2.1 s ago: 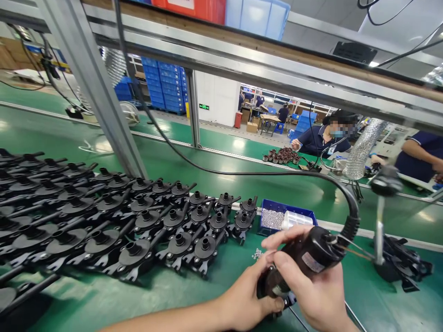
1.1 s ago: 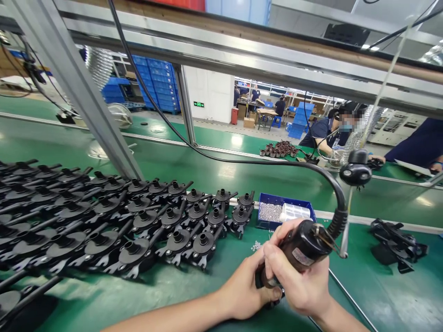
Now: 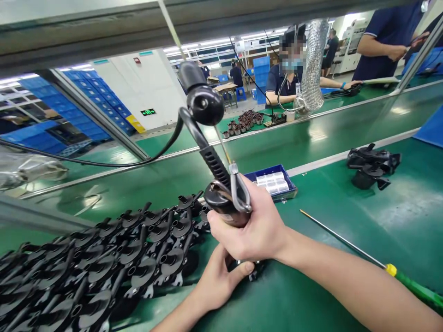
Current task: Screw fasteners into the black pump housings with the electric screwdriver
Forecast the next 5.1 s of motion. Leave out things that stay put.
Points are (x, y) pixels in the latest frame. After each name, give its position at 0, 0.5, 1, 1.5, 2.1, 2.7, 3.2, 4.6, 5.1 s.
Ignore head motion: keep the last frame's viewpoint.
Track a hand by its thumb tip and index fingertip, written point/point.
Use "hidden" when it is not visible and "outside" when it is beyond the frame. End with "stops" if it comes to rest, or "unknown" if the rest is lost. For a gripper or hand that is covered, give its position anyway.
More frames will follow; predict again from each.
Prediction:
black electric screwdriver: (228, 207) (234, 204) (240, 205) (226, 237) (212, 249) (213, 242) (227, 232) (207, 227) (209, 224)
black pump housing: (248, 266) (250, 264) (251, 257) (241, 249) (241, 249) (239, 249) (241, 247) (254, 260) (253, 260)
left hand: (255, 261)/(250, 235) (254, 262)/(251, 235) (254, 265)/(251, 232) (244, 263)/(242, 216) (246, 264)/(241, 216) (245, 265)/(242, 215) (246, 263)/(241, 218) (269, 291)/(251, 234) (273, 291)/(253, 236)
right hand: (213, 223)/(230, 212) (217, 222)/(236, 214) (212, 221)/(222, 210) (206, 241)/(213, 228) (195, 281)/(201, 251) (197, 244)/(203, 230) (210, 227)/(219, 224) (199, 220)/(203, 214) (197, 215)/(209, 211)

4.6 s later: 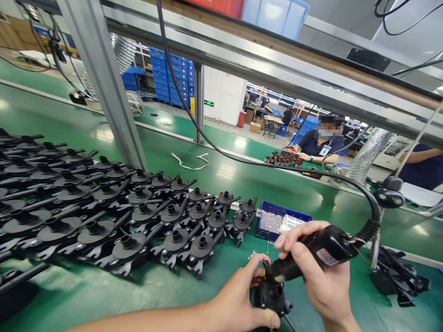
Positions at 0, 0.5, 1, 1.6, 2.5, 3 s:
black electric screwdriver: (315, 254) (311, 250) (307, 256) (307, 255) (298, 229) (301, 218)
black pump housing: (272, 297) (270, 296) (270, 296) (270, 297) (270, 274) (264, 257)
left hand: outside/(273, 267) outside/(274, 271) outside/(273, 267) outside/(275, 272) (273, 292)/(259, 235) (250, 263)/(265, 234)
right hand: (293, 240)/(301, 238) (289, 234)/(299, 237) (284, 236)/(295, 238) (284, 234)/(290, 236) (298, 217)/(309, 200) (281, 250)/(278, 260)

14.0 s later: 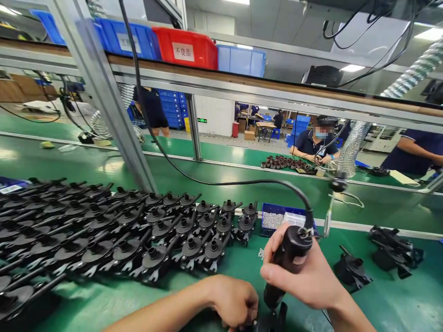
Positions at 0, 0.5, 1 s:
black electric screwdriver: (287, 263) (306, 265) (304, 263)
black pump housing: (267, 324) (274, 331) (275, 322)
left hand: (238, 327)/(242, 330) (252, 324)/(251, 323) outside/(258, 309)
right hand: (262, 267)/(269, 266) (277, 272)/(285, 263) (280, 263)/(291, 252)

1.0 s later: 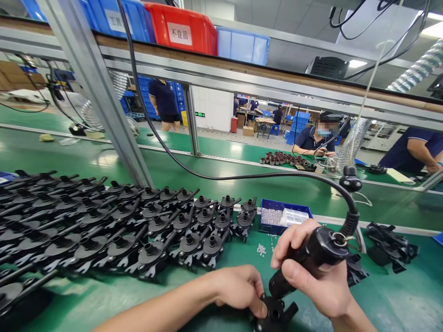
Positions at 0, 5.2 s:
black electric screwdriver: (308, 261) (316, 265)
black pump housing: (274, 316) (282, 301)
left hand: (268, 327)/(257, 303) (277, 292)/(266, 297)
right hand: (284, 261)/(295, 250) (288, 255)/(300, 242)

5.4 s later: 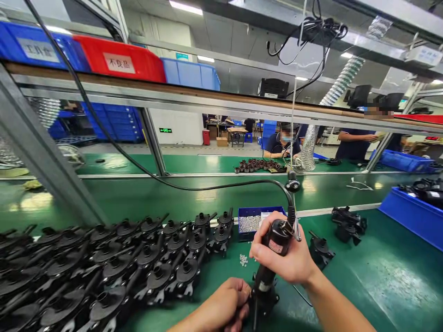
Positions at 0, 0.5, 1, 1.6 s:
black electric screwdriver: (272, 254) (272, 253) (265, 249) (252, 247)
left hand: (257, 296)/(249, 299) (268, 303)/(251, 299) (263, 308)/(249, 302) (257, 306)/(247, 300)
right hand: (252, 249)/(261, 238) (251, 254)/(262, 239) (250, 243)/(257, 237) (242, 258)/(240, 234)

